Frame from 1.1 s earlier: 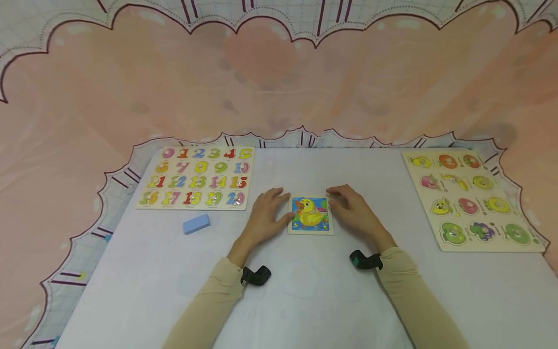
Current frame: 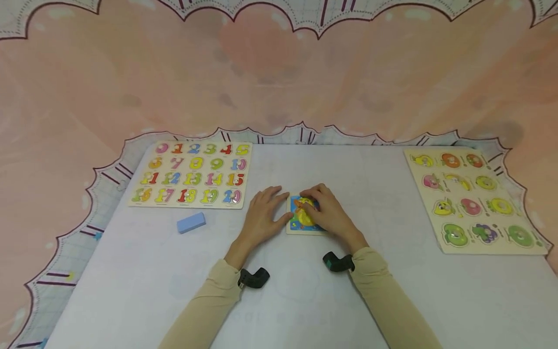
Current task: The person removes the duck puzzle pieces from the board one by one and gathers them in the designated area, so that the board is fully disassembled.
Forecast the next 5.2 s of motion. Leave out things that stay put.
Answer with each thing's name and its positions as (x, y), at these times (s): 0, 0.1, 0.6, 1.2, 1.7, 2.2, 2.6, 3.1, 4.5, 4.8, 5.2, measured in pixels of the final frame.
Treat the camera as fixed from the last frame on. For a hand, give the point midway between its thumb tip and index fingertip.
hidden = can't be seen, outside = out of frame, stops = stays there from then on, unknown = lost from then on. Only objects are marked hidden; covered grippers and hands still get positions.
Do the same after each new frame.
blue puzzle piece with orange beak: (296, 202) (297, 202) (297, 203) (307, 200) (321, 196) (333, 194) (338, 194) (337, 195) hidden hidden (340, 193)
right hand: (296, 201) (296, 200) (295, 198) (304, 194) (319, 190) (331, 187) (337, 188) (336, 189) (318, 192) (307, 200) (300, 201)

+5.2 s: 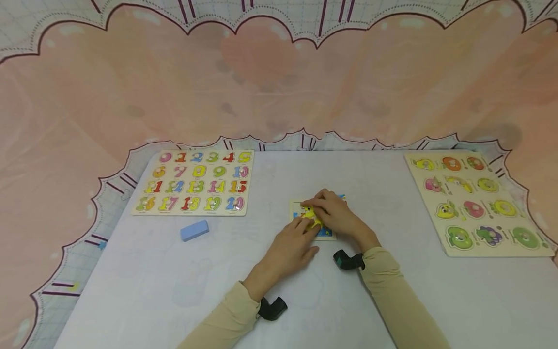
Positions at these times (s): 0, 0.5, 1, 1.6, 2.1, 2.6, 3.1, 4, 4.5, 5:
duck head puzzle piece: (309, 208) (310, 209) (310, 209) (312, 206) (321, 201) (326, 197) (340, 196) (360, 196) stops
right hand: (302, 206) (303, 206) (305, 207) (302, 205) (310, 201) (319, 196) (334, 193) (354, 193) (354, 194) (352, 190)

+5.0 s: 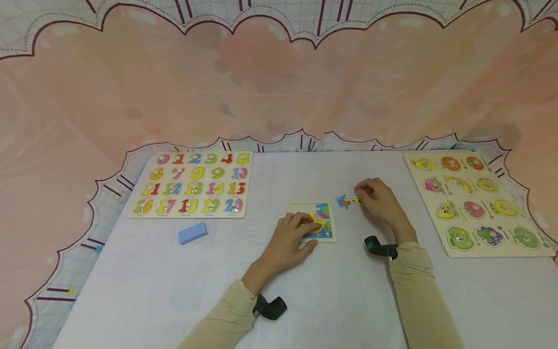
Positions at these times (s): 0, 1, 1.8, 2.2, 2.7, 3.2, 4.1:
blue and pink corner puzzle piece: (323, 209) (323, 209) (321, 210) (323, 208) (323, 205) (323, 204) (353, 194)
right hand: (351, 190) (312, 210) (311, 213) (310, 213) (311, 203) (311, 205) (337, 194)

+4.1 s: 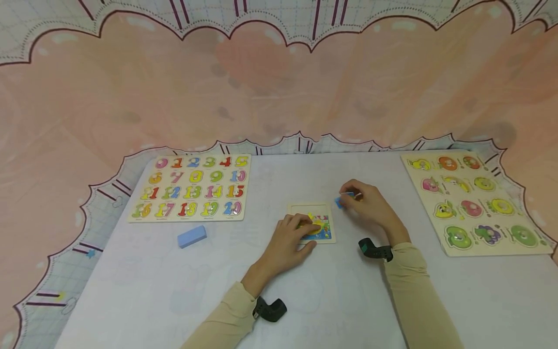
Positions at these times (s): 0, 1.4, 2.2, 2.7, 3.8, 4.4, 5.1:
blue and pink corner puzzle piece: (351, 195) (375, 199) stops
left hand: (313, 235) (313, 235) (302, 224) (291, 219) unknown
right hand: (335, 195) (366, 194) (367, 195) (369, 191) (302, 214) (299, 219) (295, 221)

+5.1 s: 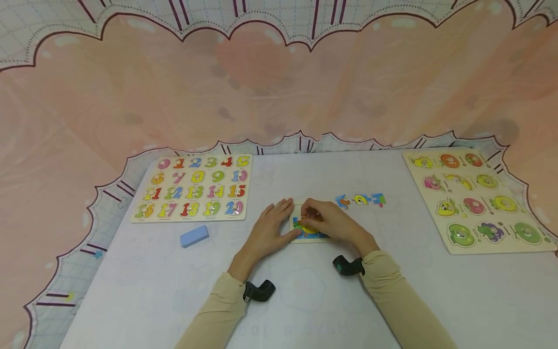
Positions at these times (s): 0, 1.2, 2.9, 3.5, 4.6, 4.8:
blue, green and yellow edge puzzle piece: (300, 220) (320, 212) (347, 216) (346, 217) hidden hidden
right hand: (296, 220) (318, 209) (341, 211) (341, 211) (314, 212) (309, 213)

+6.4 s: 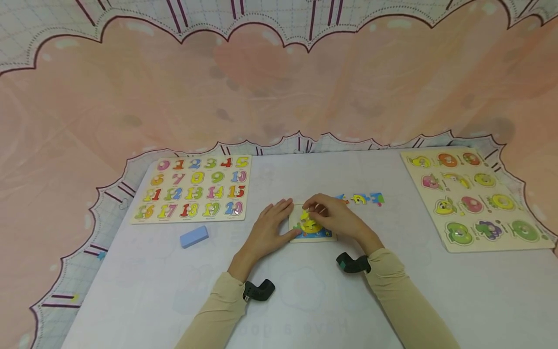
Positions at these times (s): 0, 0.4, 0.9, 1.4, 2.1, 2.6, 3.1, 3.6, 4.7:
yellow cross-shaped puzzle piece: (308, 218) (315, 212) (326, 210) (341, 212) (358, 212) (364, 213) (363, 213) (363, 214) hidden
right hand: (301, 211) (310, 204) (322, 202) (337, 204) (355, 206) (361, 207) (359, 207) (358, 208) (321, 217)

